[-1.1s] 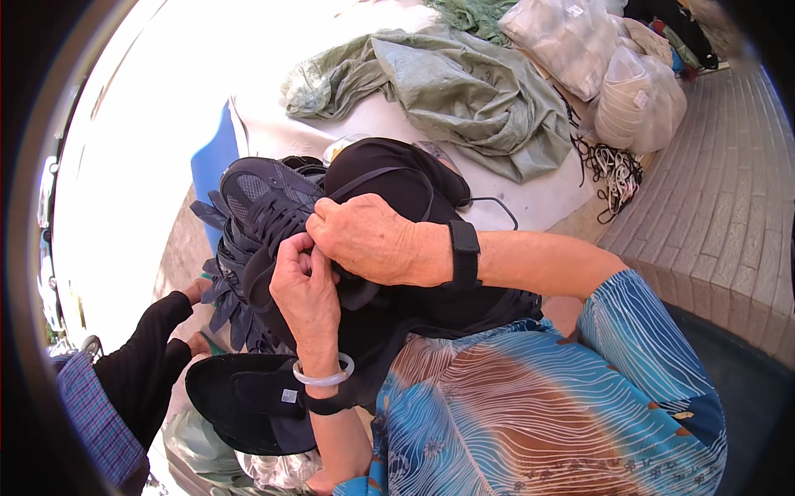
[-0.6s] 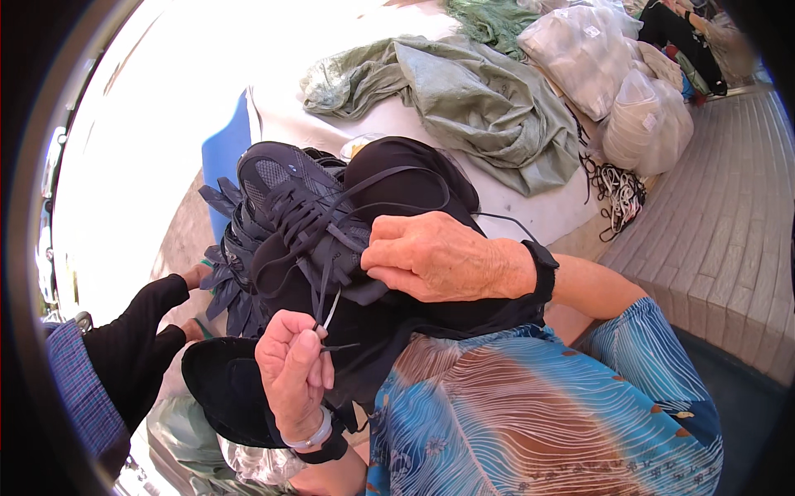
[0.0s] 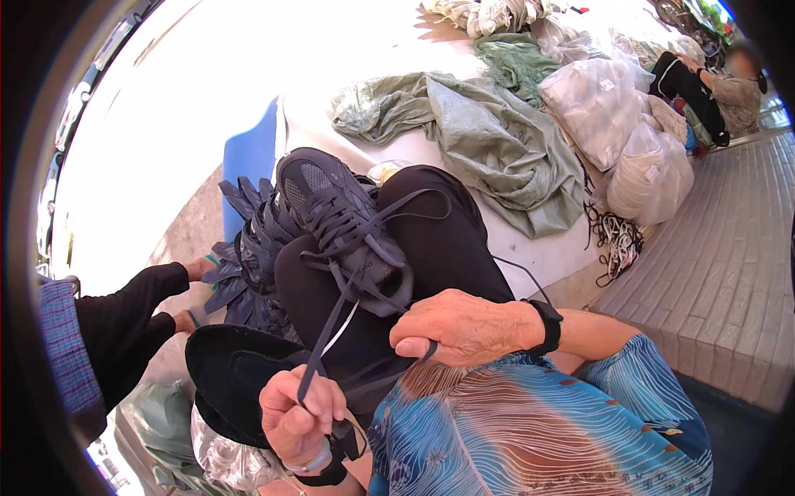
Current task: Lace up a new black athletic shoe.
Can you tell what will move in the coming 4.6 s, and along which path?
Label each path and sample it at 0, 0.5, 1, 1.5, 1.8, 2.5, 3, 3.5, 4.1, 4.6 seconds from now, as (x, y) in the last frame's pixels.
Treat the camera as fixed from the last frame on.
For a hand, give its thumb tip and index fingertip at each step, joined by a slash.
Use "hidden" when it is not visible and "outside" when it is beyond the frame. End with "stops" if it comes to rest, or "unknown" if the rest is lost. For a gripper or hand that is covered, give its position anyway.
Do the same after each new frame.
black athletic shoe: (344, 231) (341, 229) (334, 233) (342, 228) (342, 228) (342, 228) (335, 220) stops
black flat shoelace: (354, 238) (350, 241) (338, 247) (355, 240) (354, 240) (354, 237) stops
left hand: (297, 418)/(311, 408) (203, 387)/(221, 403) (199, 377)/(224, 394) (335, 320)/(338, 312) (326, 295)/(328, 296) (322, 279)/(323, 282) (325, 280)/(328, 280) stops
right hand: (401, 354)/(412, 344) (498, 196)/(439, 215) (530, 167)/(479, 194) (439, 272)/(456, 259) (447, 257)/(451, 245) (415, 262)/(413, 252) (371, 281)/(366, 272) (358, 286)/(371, 266) stops

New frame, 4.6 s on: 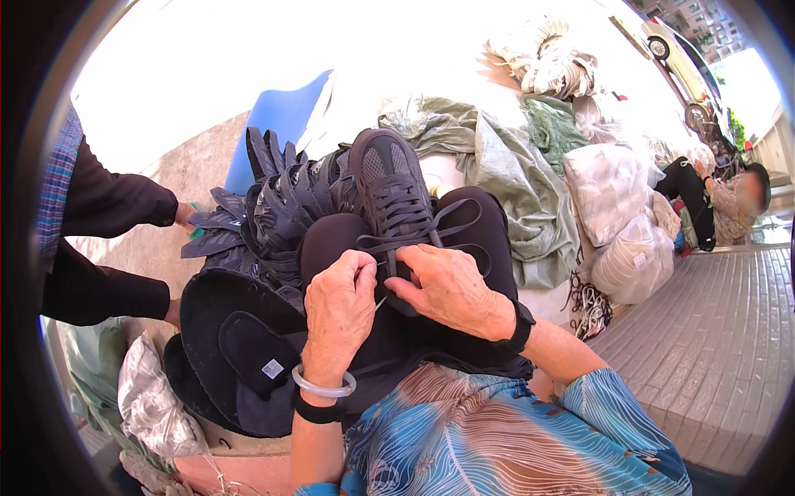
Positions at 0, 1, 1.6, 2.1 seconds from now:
left hand: (367, 262)/(367, 264) (357, 254)/(350, 240) (341, 240)/(338, 234) (404, 266)/(405, 253)
right hand: (394, 285)/(411, 268) (407, 273)/(415, 270) (432, 254)/(437, 250) (428, 259)/(428, 251)

